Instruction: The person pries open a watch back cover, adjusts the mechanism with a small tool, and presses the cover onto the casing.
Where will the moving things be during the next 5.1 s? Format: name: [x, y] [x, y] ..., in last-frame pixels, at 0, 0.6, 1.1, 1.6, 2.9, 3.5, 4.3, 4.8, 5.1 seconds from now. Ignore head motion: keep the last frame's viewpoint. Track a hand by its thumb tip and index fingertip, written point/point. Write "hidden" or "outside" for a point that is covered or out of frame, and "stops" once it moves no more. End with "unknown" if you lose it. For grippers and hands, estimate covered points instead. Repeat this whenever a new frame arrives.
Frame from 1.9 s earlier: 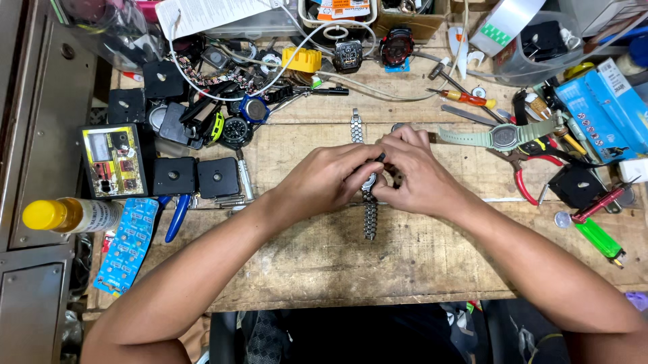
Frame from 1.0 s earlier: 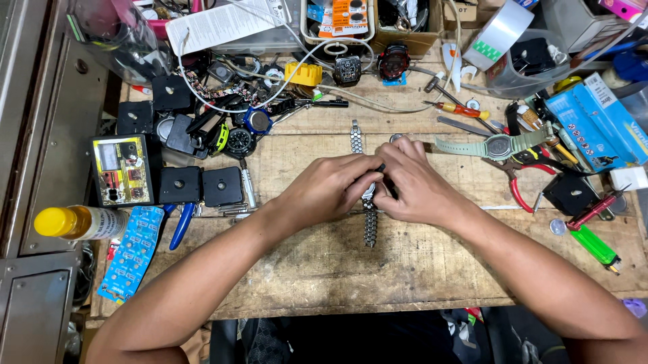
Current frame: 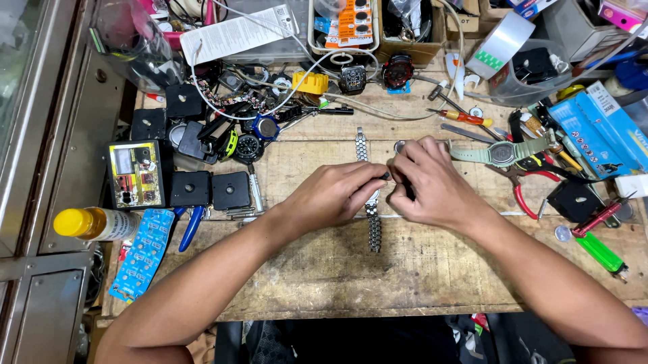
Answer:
silver metal-band wristwatch: [372, 200] [371, 202] [370, 191] [370, 191] [379, 166] [374, 162] [371, 160] [375, 166] [383, 169]
short black stick tool: [408, 189] [410, 179] [412, 170] [397, 150] stops
left hand: [379, 183]/[392, 175] [385, 187]/[393, 174] [374, 167]/[378, 153] [345, 168]/[364, 150] [361, 167]/[363, 162] [361, 170]/[365, 148] [350, 156]/[356, 146] [361, 163]/[360, 154] [364, 170]/[371, 154]
right hand: [402, 191]/[403, 185] [384, 198]/[388, 182] [398, 171]/[399, 164] [404, 167]/[402, 153] [397, 178]/[397, 169] [406, 165]/[395, 156] [392, 180]/[392, 168] [388, 191]/[393, 186] [386, 206]/[390, 195]

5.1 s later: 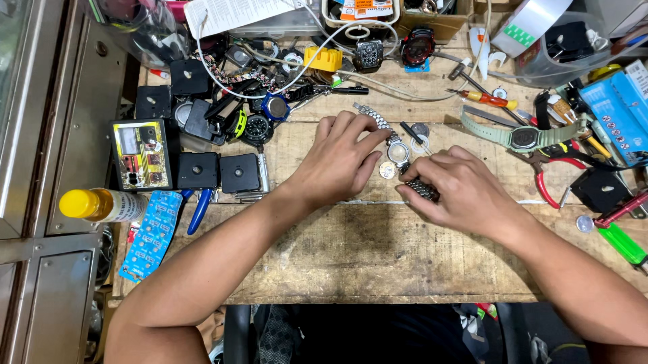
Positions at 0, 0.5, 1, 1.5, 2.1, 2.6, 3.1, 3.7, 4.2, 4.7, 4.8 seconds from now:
small round watch movement with dial: [388, 170] [388, 170] [381, 168] [386, 140] [392, 139] [396, 147] [402, 150] [401, 146] [393, 138] stops
left hand: [379, 153]/[387, 136] [388, 184]/[381, 159] [385, 181]/[380, 160] [386, 154]/[384, 132] [397, 151]/[397, 118] [404, 162]/[402, 132] [403, 166]/[405, 134] [402, 162]/[402, 132] [393, 153]/[391, 128] [393, 153]/[394, 128] [396, 153]/[398, 129]
right hand: [401, 191]/[406, 179] [413, 175]/[412, 158] [418, 163]/[417, 157] [423, 172]/[420, 163] [427, 159]/[431, 151] [428, 158]/[420, 149] [422, 161]/[418, 143] [431, 152]/[423, 139] [434, 152]/[430, 139] [426, 161]/[430, 137] [426, 162]/[430, 142]

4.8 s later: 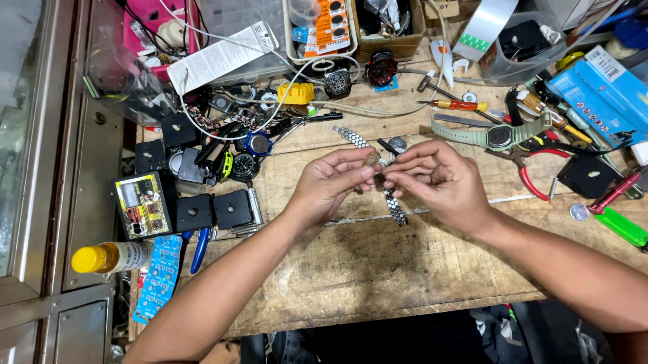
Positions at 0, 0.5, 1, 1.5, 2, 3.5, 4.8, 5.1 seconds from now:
small round watch movement with dial: [372, 159] [375, 164] [375, 165] [375, 165] [381, 165] [374, 166] [379, 173] [380, 172]
left hand: [371, 173]/[372, 150] [370, 170]/[375, 151] [369, 169]/[378, 154] [369, 168]/[378, 153] [375, 176]/[382, 161] [373, 170]/[376, 153] [379, 178]/[381, 160] [380, 178]/[381, 160]
right hand: [398, 179]/[397, 160] [395, 179]/[400, 165] [396, 174]/[402, 162] [397, 173]/[402, 161] [403, 166]/[397, 159] [399, 174]/[394, 156] [399, 170]/[392, 164] [398, 169]/[393, 163]

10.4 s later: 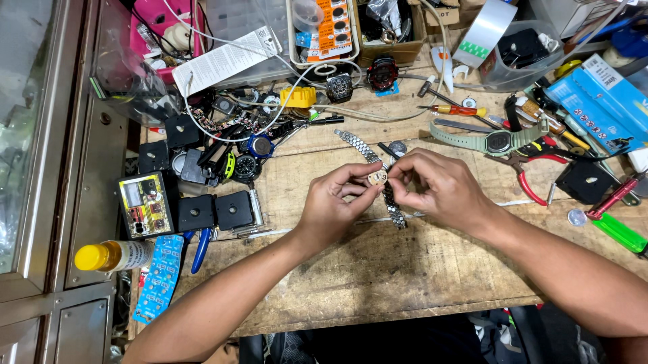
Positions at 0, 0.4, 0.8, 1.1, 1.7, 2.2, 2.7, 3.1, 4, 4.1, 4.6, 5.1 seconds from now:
right hand: [391, 181]/[395, 177] [393, 183]/[394, 177] [410, 59]/[403, 25] outside outside outside [389, 154]/[382, 141] [395, 175]/[391, 167] [398, 181]/[394, 173] [397, 183]/[394, 174] [393, 188]/[397, 181] [392, 183]/[395, 176]

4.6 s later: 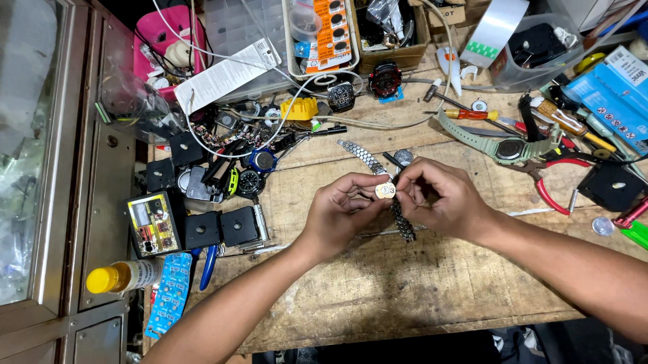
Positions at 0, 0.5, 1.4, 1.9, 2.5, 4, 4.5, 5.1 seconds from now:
left hand: [388, 207]/[385, 179] [388, 206]/[385, 179] [385, 201]/[379, 173] [386, 204]/[382, 176] [384, 203]/[380, 175] [385, 199]/[383, 174] [381, 197]/[385, 178] [377, 204]/[381, 192]
right hand: [398, 202]/[402, 194] [397, 196]/[399, 190] [399, 191]/[396, 184] [398, 195]/[398, 187] [399, 192]/[397, 186] [395, 188]/[391, 184] [398, 195]/[393, 188] [393, 210]/[388, 203]

